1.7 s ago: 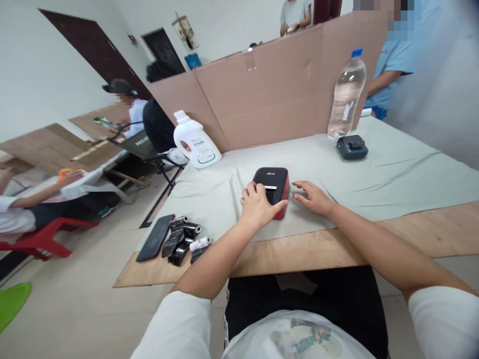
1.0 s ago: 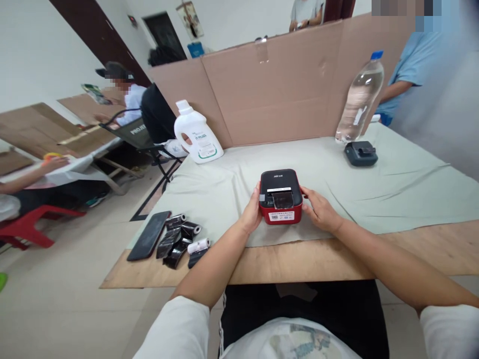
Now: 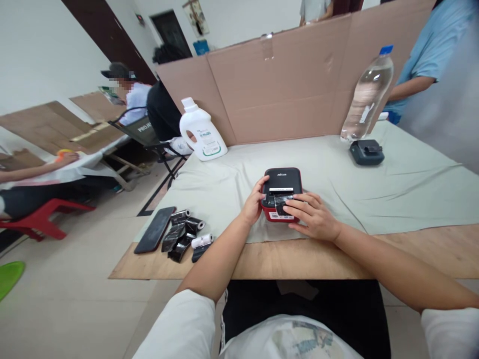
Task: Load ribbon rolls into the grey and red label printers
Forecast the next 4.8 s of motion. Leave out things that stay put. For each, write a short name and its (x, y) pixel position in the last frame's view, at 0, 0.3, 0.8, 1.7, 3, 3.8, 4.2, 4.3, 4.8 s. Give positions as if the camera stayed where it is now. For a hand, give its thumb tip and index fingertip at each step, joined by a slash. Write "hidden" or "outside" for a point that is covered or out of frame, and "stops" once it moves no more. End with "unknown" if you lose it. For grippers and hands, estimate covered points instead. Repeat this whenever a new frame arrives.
black ribbon roll: hidden hidden (282, 190) (283, 188) (207, 197) stops
black ribbon roll: (180, 217) (180, 217) (180, 217) (180, 217) (180, 217) (169, 185) (277, 194) (282, 184) (284, 187)
left hand: (265, 197)/(269, 177) (266, 197)/(263, 172) (266, 195)/(268, 180) (287, 190)/(286, 184) (178, 214)/(190, 201) (181, 196)/(181, 185) (275, 202)/(284, 190) (280, 190)/(288, 180) (286, 186)/(291, 184)
right hand: (291, 223)/(283, 210) (290, 223)/(281, 210) (297, 221)/(291, 198) (311, 191)/(308, 183) (306, 192)/(304, 186) (306, 193)/(304, 187) (309, 191)/(306, 186) (310, 191)/(307, 185) (293, 219)/(284, 202)

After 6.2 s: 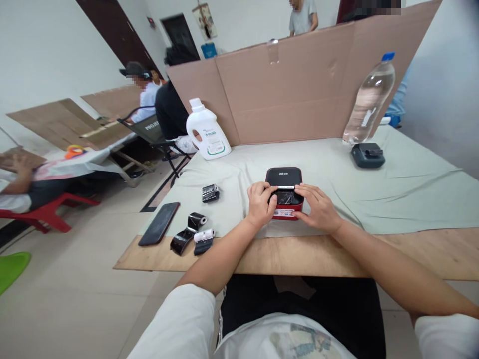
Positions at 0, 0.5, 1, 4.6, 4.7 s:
red and black label printer: (284, 193) (283, 194) (273, 188) (220, 158) (220, 158)
grey label printer: (367, 156) (367, 156) (367, 156) hidden (293, 199)
left hand: (276, 196)/(278, 189) (263, 187)/(278, 188) (258, 180)/(265, 181) (271, 177)/(286, 183) (271, 177)/(281, 181)
right hand: (292, 213)/(292, 190) (295, 217)/(297, 185) (290, 224)/(292, 192) (293, 194)/(301, 186) (300, 185)/(307, 186)

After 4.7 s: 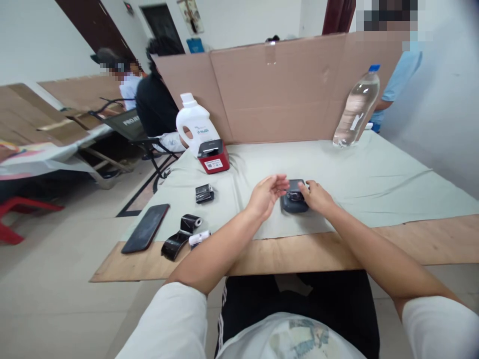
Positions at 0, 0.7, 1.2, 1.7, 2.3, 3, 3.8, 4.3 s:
left hand: (274, 175)/(284, 178) (271, 190)/(272, 191) (273, 190)/(276, 187) (277, 193)/(275, 184) (279, 196)/(275, 186) stops
right hand: (299, 184)/(304, 185) (302, 187)/(300, 188) (296, 193)/(298, 181) (292, 197)/(296, 180) (295, 196)/(293, 181) (296, 195)/(295, 183) (294, 197)/(291, 185) (299, 198)/(299, 182)

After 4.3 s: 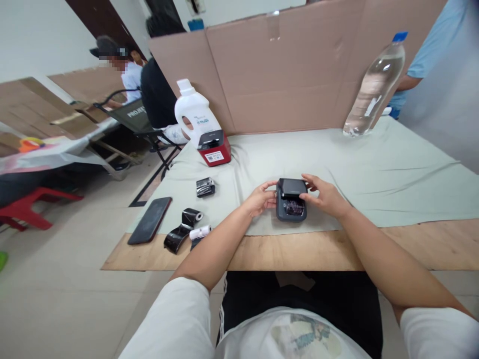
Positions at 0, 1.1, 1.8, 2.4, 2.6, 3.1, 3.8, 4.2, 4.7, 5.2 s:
black ribbon roll: hidden (287, 194) (292, 190) (291, 191) (289, 191) (291, 191) (217, 216) stops
white roll with black ribbon: (200, 232) (200, 232) (200, 232) (200, 232) (200, 232) (200, 232) (200, 232) (202, 231) (275, 203) (287, 188)
left hand: (281, 195)/(280, 183) (272, 190)/(276, 185) (290, 195)/(291, 189) (283, 196)/(291, 193) (282, 195)/(289, 188) (284, 194)/(291, 187) (217, 218)/(221, 208) (197, 237)/(202, 231) (273, 214)/(274, 203) (285, 192)/(283, 188)
right hand: (301, 194)/(303, 177) (294, 201)/(291, 183) (300, 189)/(295, 186) (299, 190)/(296, 186) (298, 192)/(295, 185) (294, 199)/(291, 182) (295, 194)/(291, 183) (296, 194)/(291, 183) (288, 209)/(290, 181) (296, 197)/(287, 194)

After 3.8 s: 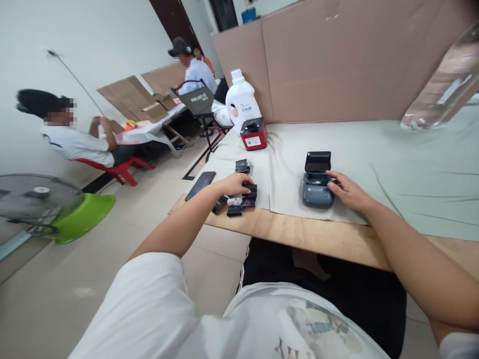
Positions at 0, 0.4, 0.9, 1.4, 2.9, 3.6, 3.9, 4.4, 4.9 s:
white roll with black ribbon: (234, 201) (237, 201) (305, 185) (319, 175) (318, 180) hidden hidden hidden hidden
left hand: (250, 192)/(254, 186) (233, 205)/(236, 202) (302, 194)/(303, 185) (316, 179)/(314, 175) (304, 162)/(306, 157) (314, 178)/(312, 171) (320, 179)/(320, 168) (320, 178)/(319, 172) (312, 166)/(314, 168)
right hand: (327, 183)/(323, 172) (327, 183)/(323, 173) (316, 195)/(324, 167) (327, 184)/(318, 179) (324, 190)/(322, 190) (329, 180)/(330, 178) (327, 181)/(329, 171) (326, 181)/(328, 171) (325, 187)/(326, 172)

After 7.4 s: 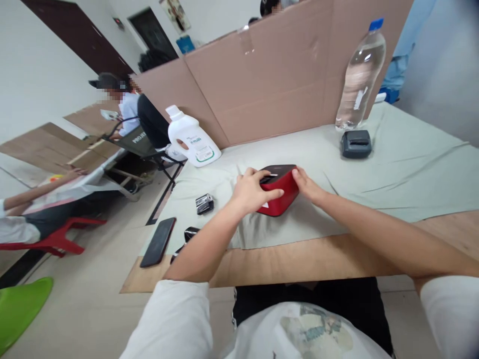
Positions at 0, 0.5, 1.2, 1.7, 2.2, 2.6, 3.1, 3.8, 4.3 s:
red and black label printer: (277, 189) (286, 203) stops
black ribbon roll: hidden hidden hidden hidden (283, 199) (283, 199) (286, 199) (285, 189) (238, 212)
left hand: (280, 191)/(270, 174) (287, 226)/(286, 208) (265, 212)/(270, 179) (266, 213)/(264, 179) (267, 212)/(265, 178) (267, 211)/(272, 184) (281, 191)/(287, 185) (287, 199)/(289, 189) (243, 213)/(244, 205)
right hand: (296, 168)/(293, 166) (303, 171)/(289, 178) (284, 236)/(287, 222) (282, 224)/(287, 221) (282, 225)/(284, 221) (281, 225)/(281, 220) (303, 211)/(293, 209) (311, 185)/(302, 190) (308, 186)/(301, 191)

